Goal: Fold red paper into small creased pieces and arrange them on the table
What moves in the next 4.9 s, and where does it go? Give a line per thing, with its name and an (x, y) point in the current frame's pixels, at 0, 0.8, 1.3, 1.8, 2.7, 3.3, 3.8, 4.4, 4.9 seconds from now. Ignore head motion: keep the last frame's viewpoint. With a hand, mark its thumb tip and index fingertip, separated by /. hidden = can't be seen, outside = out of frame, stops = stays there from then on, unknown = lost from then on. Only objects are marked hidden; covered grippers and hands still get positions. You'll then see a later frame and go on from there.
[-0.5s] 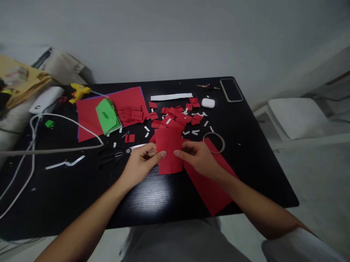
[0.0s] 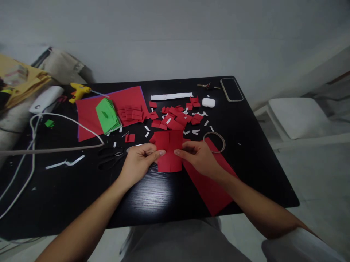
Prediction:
small creased red paper sheet: (169, 151) (170, 148) (170, 148) (169, 149) (171, 159) (172, 160) stops
left hand: (167, 152)/(156, 160) (169, 156)/(165, 146) (168, 153)/(164, 148) (168, 153)/(162, 151) (164, 154)/(167, 153) (159, 152)/(167, 150) (157, 155)/(170, 157) (167, 156)/(168, 153) (168, 156)/(168, 154)
right hand: (173, 151)/(178, 157) (174, 151)/(175, 152) (174, 151)/(175, 152) (174, 152)/(176, 149) (175, 152)/(174, 149) (181, 150)/(174, 151) (174, 151)/(173, 147) (173, 155)/(170, 152) (172, 156)/(171, 154)

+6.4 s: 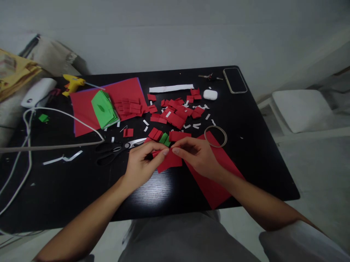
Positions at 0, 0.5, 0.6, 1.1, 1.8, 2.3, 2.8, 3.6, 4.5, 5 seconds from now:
small creased red paper sheet: (168, 159) (167, 159) (167, 158) (178, 153) (177, 157) (177, 159) (176, 159) (175, 160) (174, 159) (167, 159)
left hand: (167, 150)/(168, 151) (164, 148)/(166, 149) (163, 147)/(165, 148) (167, 153)/(168, 146) (167, 150)/(166, 142) (167, 149)/(166, 149) stops
right hand: (172, 149)/(171, 149) (172, 150)/(172, 146) (171, 152)/(172, 146) (176, 147)/(177, 142) (174, 150)/(175, 146) (174, 151)/(175, 148) (172, 152)/(174, 147) (174, 150)/(175, 149) (175, 150)/(176, 148) (172, 153)/(171, 146)

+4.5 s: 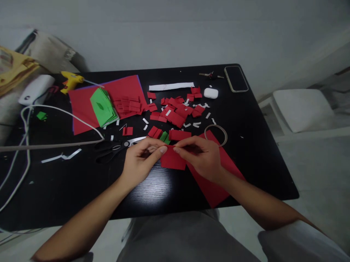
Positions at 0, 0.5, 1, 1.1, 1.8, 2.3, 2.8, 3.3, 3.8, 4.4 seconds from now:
small creased red paper sheet: (173, 158) (167, 158) (170, 156) (170, 154) (173, 157) (173, 159) (174, 162) (176, 163) (176, 162) (175, 166)
left hand: (168, 149)/(166, 147) (166, 149)/(167, 147) (164, 148)/(164, 146) (163, 147)/(163, 146) (164, 150)/(164, 150) (163, 149)/(163, 151) (165, 152)/(165, 153) (164, 152)/(164, 154) (161, 150)/(163, 153) (167, 155)/(167, 158)
right hand: (174, 149)/(176, 147) (171, 152)/(171, 145) (175, 146)/(174, 144) (175, 145)/(174, 144) (173, 149)/(172, 149) (173, 150)/(172, 150) (172, 152)/(171, 153) (172, 152)/(172, 154) (172, 151)/(173, 152) (172, 156)/(171, 158)

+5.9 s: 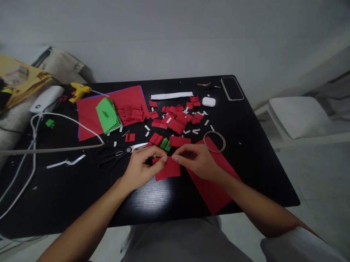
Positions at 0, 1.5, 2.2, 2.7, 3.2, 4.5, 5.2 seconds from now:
small creased red paper sheet: (167, 168) (169, 152) (169, 152) (170, 150) (171, 150) (174, 147) (172, 147)
left hand: (165, 157)/(165, 160) (159, 147)/(159, 147) (158, 144)/(157, 145) (157, 141)/(153, 141) (159, 142)/(150, 143) (172, 168)/(170, 143) (160, 154)/(165, 145)
right hand: (172, 157)/(173, 159) (180, 139)/(174, 146) (171, 159)/(172, 142) (174, 151)/(175, 138) (174, 153)/(183, 147) (186, 140)/(184, 131) (181, 144)/(179, 133)

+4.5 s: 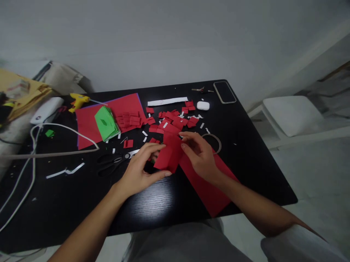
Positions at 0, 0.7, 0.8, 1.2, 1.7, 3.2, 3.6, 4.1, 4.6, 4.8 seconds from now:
small creased red paper sheet: (171, 151) (169, 151) (168, 152) (165, 156) (168, 165) (176, 178) (178, 175) (178, 173) (179, 177) (180, 177)
left hand: (169, 172)/(166, 147) (158, 158)/(162, 149) (159, 158)/(163, 149) (157, 157)/(162, 151) (162, 163)/(167, 154) (157, 165)/(164, 168) (161, 172)/(169, 161) (165, 170)/(169, 158) stops
right hand: (183, 144)/(179, 135) (178, 147)/(176, 137) (177, 149)/(174, 136) (177, 153)/(168, 145) (174, 157)/(168, 153) (168, 170)/(163, 162) (169, 162)/(168, 157) (168, 166)/(170, 157) stops

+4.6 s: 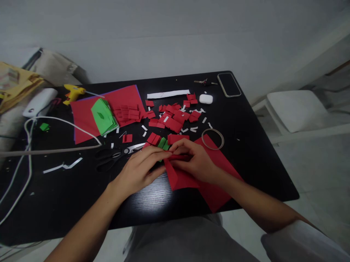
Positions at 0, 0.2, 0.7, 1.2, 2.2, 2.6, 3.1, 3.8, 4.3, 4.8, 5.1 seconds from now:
small creased red paper sheet: (180, 173) (181, 174) (179, 173) (177, 168) (174, 169) (171, 156) (173, 162) (171, 154) (166, 143) (167, 146) (169, 152)
left hand: (166, 167)/(172, 156) (166, 166)/(170, 155) (167, 169)/(172, 157) (163, 165)/(168, 154) (162, 163)/(163, 153) (157, 157)/(158, 148) (158, 161)/(158, 157) (158, 154)/(154, 157) (154, 149)/(158, 145) (158, 150)/(158, 150) (159, 152)/(161, 146)
right hand: (168, 164)/(170, 152) (168, 164)/(170, 153) (167, 164)/(171, 149) (173, 156)/(170, 144) (189, 165)/(170, 174) (179, 155)/(174, 150) (174, 190)/(167, 150) (174, 171)/(166, 149) (172, 155)/(169, 143) (175, 154)/(170, 143) (178, 151)/(172, 148)

